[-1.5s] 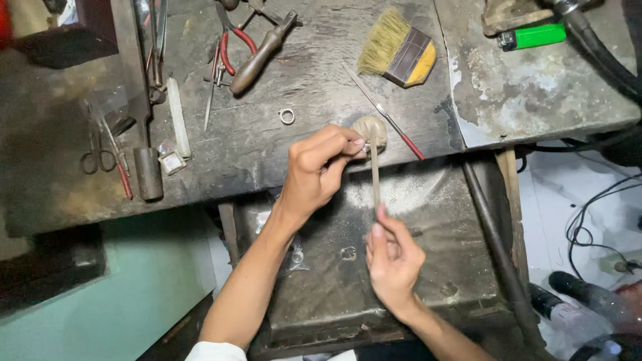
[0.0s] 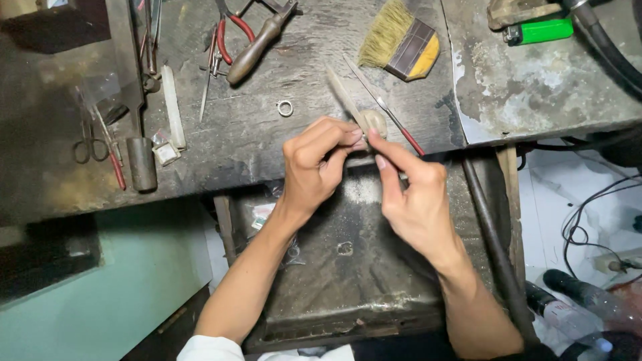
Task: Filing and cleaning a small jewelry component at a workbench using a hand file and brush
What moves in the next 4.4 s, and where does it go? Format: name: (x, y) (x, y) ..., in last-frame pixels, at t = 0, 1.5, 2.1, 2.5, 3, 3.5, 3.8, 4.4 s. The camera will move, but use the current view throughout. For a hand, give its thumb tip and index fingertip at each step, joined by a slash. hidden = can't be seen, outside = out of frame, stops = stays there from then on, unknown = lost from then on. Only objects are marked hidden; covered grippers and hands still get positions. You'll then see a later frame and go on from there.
flat metal hand file: (354, 114) (352, 111) (352, 99) (361, 100) (355, 89) (355, 88) (367, 176) (359, 105)
right hand: (383, 160)/(370, 134) (378, 149)/(360, 131) (377, 156)/(365, 134) (376, 156)/(366, 140) (377, 170)/(367, 151) (374, 148)/(363, 127) (366, 215)/(362, 195) (380, 162)/(367, 139)

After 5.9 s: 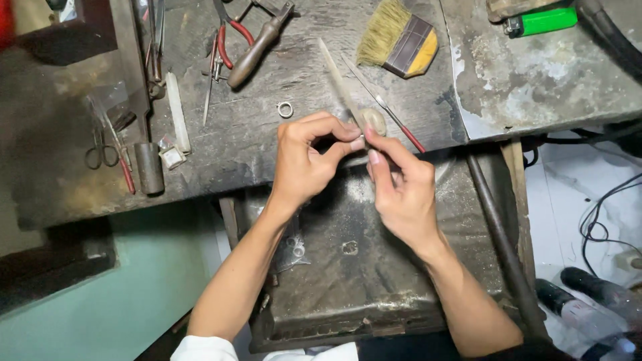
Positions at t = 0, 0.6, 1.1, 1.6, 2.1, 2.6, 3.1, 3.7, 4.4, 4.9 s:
flat metal hand file: (346, 97) (358, 110) (358, 109) (355, 112) (344, 108) (393, 132) (397, 126) (399, 112) (410, 104) (412, 103)
silver ring with square setting: (361, 136) (359, 136) (360, 136) (361, 137) (361, 137) (373, 171) (378, 177) (383, 183) stops
left hand: (363, 143)/(356, 140) (361, 141)/(355, 138) (359, 140)/(353, 138) (359, 140)/(352, 139) (360, 141)/(350, 141) (371, 173)/(366, 163) (375, 180)/(369, 176) (379, 187)/(379, 182) (377, 182)/(371, 169) (375, 180)/(369, 167)
right hand: (373, 153)/(362, 133) (379, 162)/(367, 141) (380, 160)/(370, 138) (382, 160)/(369, 142) (376, 142)/(360, 117) (380, 179)/(382, 168) (387, 175)/(383, 171) (391, 184)/(388, 187) (396, 181)/(392, 179) (383, 186)/(392, 170)

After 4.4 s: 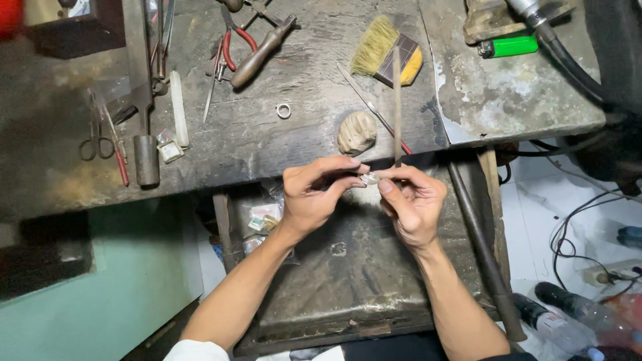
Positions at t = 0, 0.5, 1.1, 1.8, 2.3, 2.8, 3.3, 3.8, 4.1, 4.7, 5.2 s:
flat metal hand file: (397, 110) (399, 109) (408, 107) (401, 110) (386, 118) (394, 110) (389, 148) (375, 186) (361, 134) (363, 142) (360, 108)
silver ring with square setting: (369, 179) (371, 179) (376, 176) (372, 181) (369, 180) (367, 174) (366, 146) (361, 145) (363, 150) (360, 146) (363, 142)
left hand: (367, 177)/(361, 165) (365, 176)/(359, 163) (355, 169)/(352, 175) (372, 188)/(370, 181) (370, 187)/(366, 185) (367, 176)/(367, 167) (366, 149)/(361, 147) (357, 147)/(358, 149) (354, 148)/(359, 149) (357, 144)/(358, 154) (362, 142)/(358, 149)
right hand: (383, 181)/(380, 179) (371, 185)/(379, 171) (377, 180)/(383, 170) (373, 180)/(376, 171) (376, 180)/(373, 171) (378, 174)/(375, 168) (398, 199)/(409, 166) (384, 228)/(383, 211) (378, 180)/(374, 154) (375, 191)/(374, 164) (377, 160)/(372, 136)

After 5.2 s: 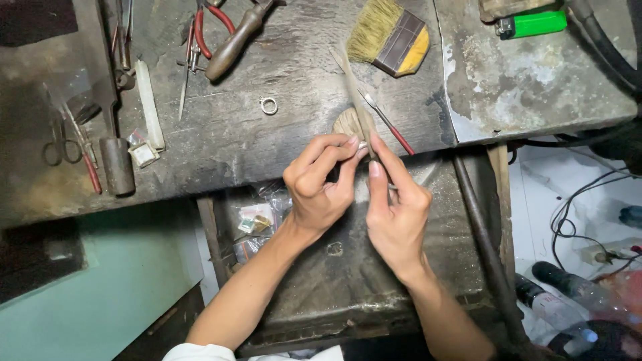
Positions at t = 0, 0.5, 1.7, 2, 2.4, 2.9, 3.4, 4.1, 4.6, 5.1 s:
flat metal hand file: (359, 104) (378, 159) (353, 180) (348, 92) (344, 86) (338, 88) (337, 89) (358, 182) stops
silver ring with square setting: (362, 145) (337, 125) (351, 130) stops
left hand: (361, 145)/(356, 153) (339, 129)/(329, 129) (351, 135)/(347, 139) (349, 131)/(344, 140) (351, 131)/(343, 146) (348, 130)/(342, 145) (348, 131)/(342, 145) (344, 134)/(338, 138) (346, 130)/(339, 145) (348, 132)/(341, 149)
right hand: (378, 164)/(373, 138) (382, 215)/(389, 189) (346, 226)/(341, 211) (365, 165)/(353, 147) (369, 153)/(350, 137) (366, 151)/(349, 138) (365, 152)/(351, 134) (352, 232)/(356, 212) (361, 231)/(354, 212) (351, 234)/(343, 217)

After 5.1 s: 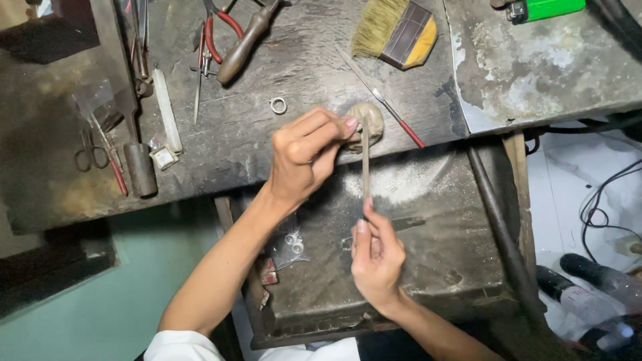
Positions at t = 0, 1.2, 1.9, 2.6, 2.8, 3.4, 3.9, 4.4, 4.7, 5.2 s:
flat metal hand file: (366, 175) (346, 92) (365, 161) (360, 118) (362, 118) (363, 179) (362, 176) (367, 175) (348, 106) (418, 115)
silver ring with square setting: (358, 127) (358, 130) (356, 128) (357, 130) (357, 129) (358, 129) (357, 128) (359, 130) (358, 131) (376, 171)
left hand: (354, 128)/(348, 144) (355, 129)/(351, 145) (352, 126)/(349, 144) (355, 128)/(351, 145) (353, 129)/(349, 144) (350, 132)/(345, 138) (350, 126)/(344, 142) (353, 127)/(344, 144) (353, 130)/(346, 144) (376, 171)/(372, 168)
right hand: (363, 228)/(354, 212) (377, 159)/(361, 146) (364, 212)/(356, 196) (368, 174)/(356, 162) (364, 182)/(355, 161) (356, 226)/(357, 209) (364, 224)/(358, 207) (369, 226)/(360, 212) (381, 152)/(365, 129) (387, 173)/(390, 163)

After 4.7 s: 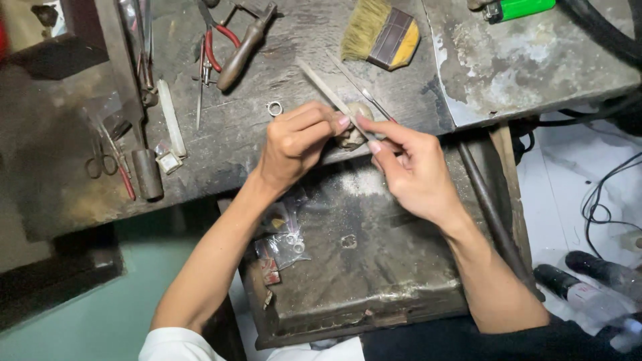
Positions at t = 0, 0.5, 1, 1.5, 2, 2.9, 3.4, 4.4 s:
flat metal hand file: (339, 103) (405, 110) (396, 126) (405, 104) (420, 109) (423, 106) (421, 108) (408, 100)
silver ring with square setting: (348, 124) (369, 163) (374, 173) (370, 173) (370, 173) (373, 171) (370, 171) (364, 160)
left hand: (344, 123)/(338, 138) (368, 163)/(363, 159) (368, 173)/(368, 174) (365, 172)/(362, 165) (368, 173)/(359, 164) (367, 178)/(372, 163) (367, 178)/(370, 163) (363, 169)/(355, 149)
right hand: (372, 145)/(355, 124) (379, 166)/(382, 156) (373, 175)/(378, 171) (383, 172)/(383, 179) (383, 171)/(381, 171) (379, 175)/(386, 162) (377, 175)/(383, 163) (384, 165)/(376, 159)

